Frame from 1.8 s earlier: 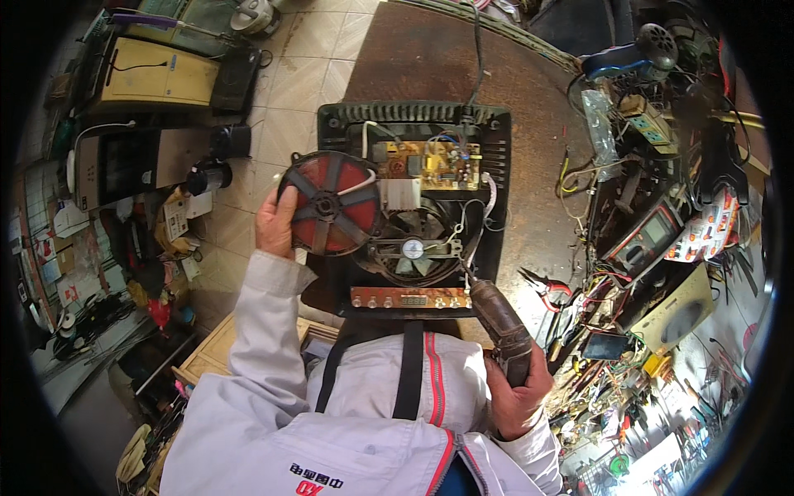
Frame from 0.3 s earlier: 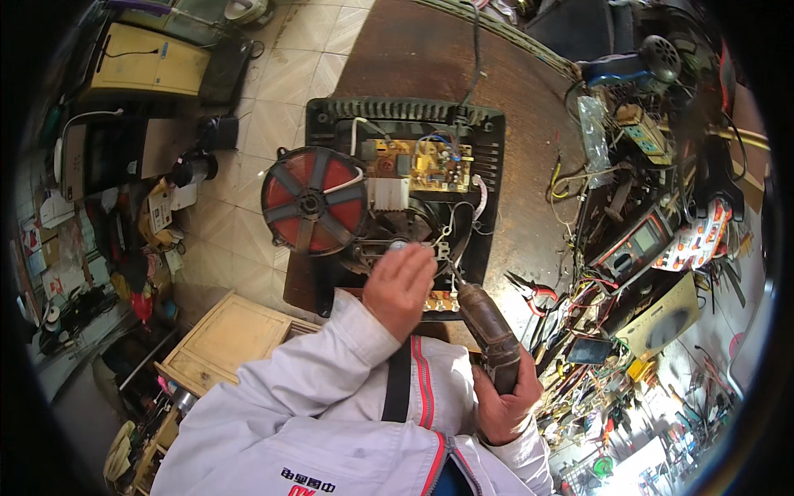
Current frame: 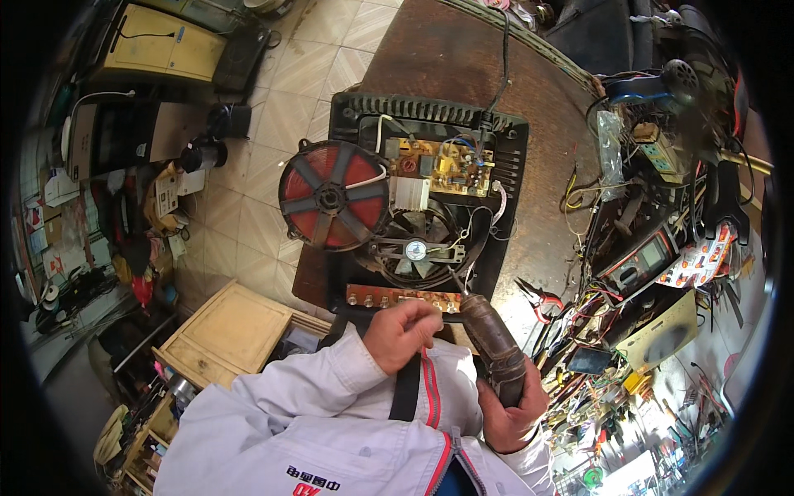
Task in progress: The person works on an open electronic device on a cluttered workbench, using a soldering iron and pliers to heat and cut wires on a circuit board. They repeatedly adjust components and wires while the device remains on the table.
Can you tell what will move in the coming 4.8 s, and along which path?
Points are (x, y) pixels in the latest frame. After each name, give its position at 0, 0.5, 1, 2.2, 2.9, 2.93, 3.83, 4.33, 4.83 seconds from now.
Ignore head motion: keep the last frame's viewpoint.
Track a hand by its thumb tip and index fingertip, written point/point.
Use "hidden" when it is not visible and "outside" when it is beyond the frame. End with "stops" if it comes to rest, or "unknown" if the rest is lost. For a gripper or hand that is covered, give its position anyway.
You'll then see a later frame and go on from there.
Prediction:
brown electric screwdriver: (493, 341) (464, 358) (417, 318) (380, 303) (367, 291) (370, 289) (379, 295) (452, 340) (472, 355)
left hand: (433, 320)/(435, 315) (386, 281)/(405, 285) (379, 292)/(380, 280) (377, 291)/(379, 277) (380, 292)/(383, 278) (380, 293)/(383, 278) (379, 291)/(382, 279) (395, 279)/(410, 283) (421, 269)/(439, 280)
right hand: (478, 386)/(513, 350) (460, 404)/(487, 360) (416, 364)/(443, 318) (384, 349)/(412, 292) (399, 317)/(398, 279) (400, 318)/(400, 281) (410, 335)/(406, 287) (455, 382)/(480, 341) (470, 394)/(500, 355)

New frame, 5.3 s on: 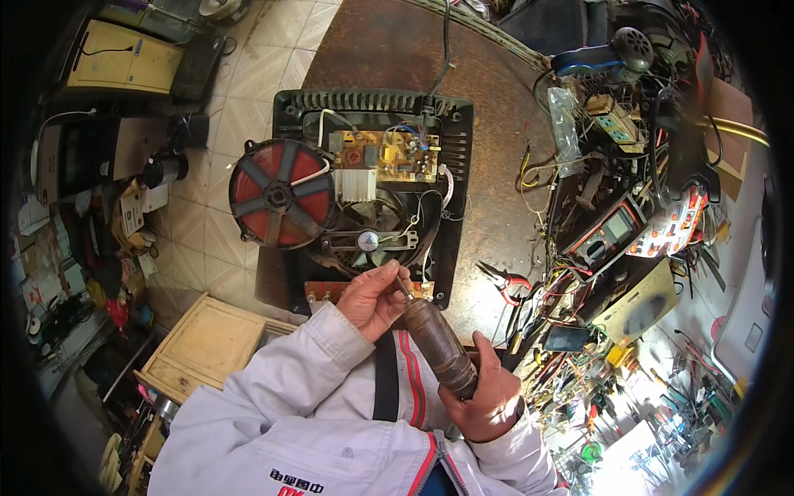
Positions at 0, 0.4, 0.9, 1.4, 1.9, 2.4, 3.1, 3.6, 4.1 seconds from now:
brown electric screwdriver: (438, 343) (442, 339) (444, 337) (467, 331) (466, 330) (458, 322) (460, 322) (456, 319) (448, 309)
left hand: (384, 261)/(399, 273) (386, 259)/(406, 268) (389, 257)/(419, 265) (396, 256)/(402, 232) (396, 249)/(402, 230) (394, 253)/(402, 233) stops
right hand: (448, 381)/(475, 338) (442, 376)/(474, 341) (443, 373)/(472, 338) (462, 366)/(492, 336) (459, 363)/(490, 332) (455, 360)/(485, 323) (457, 360)/(486, 323) (456, 356)/(483, 320) (450, 346)/(472, 307)

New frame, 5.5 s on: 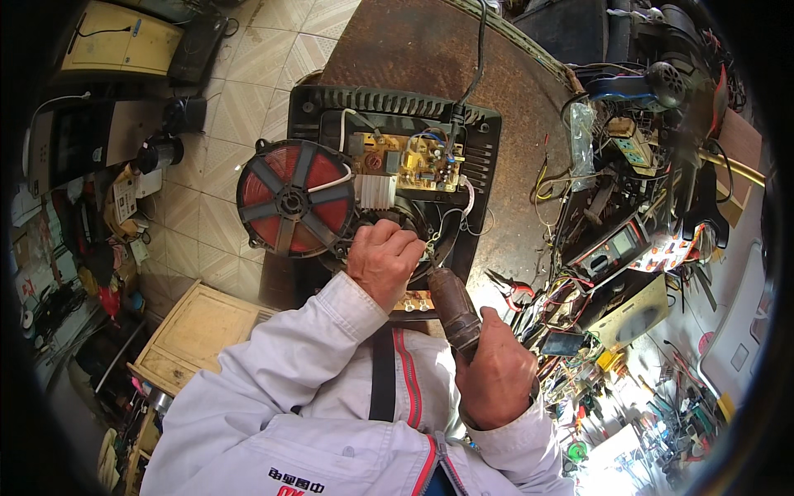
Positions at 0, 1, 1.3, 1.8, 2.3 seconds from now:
brown electric screwdriver: (455, 310) (466, 309) (420, 324) (385, 310) (383, 308)
left hand: (411, 258)/(420, 245) (412, 265)/(420, 248) (362, 291)/(361, 285) (345, 264)/(340, 254) (345, 263)/(340, 253)
right hand: (465, 351)/(487, 310) (488, 346)/(494, 307) (430, 363)/(445, 315) (405, 352)/(410, 303) (405, 355)/(407, 301)

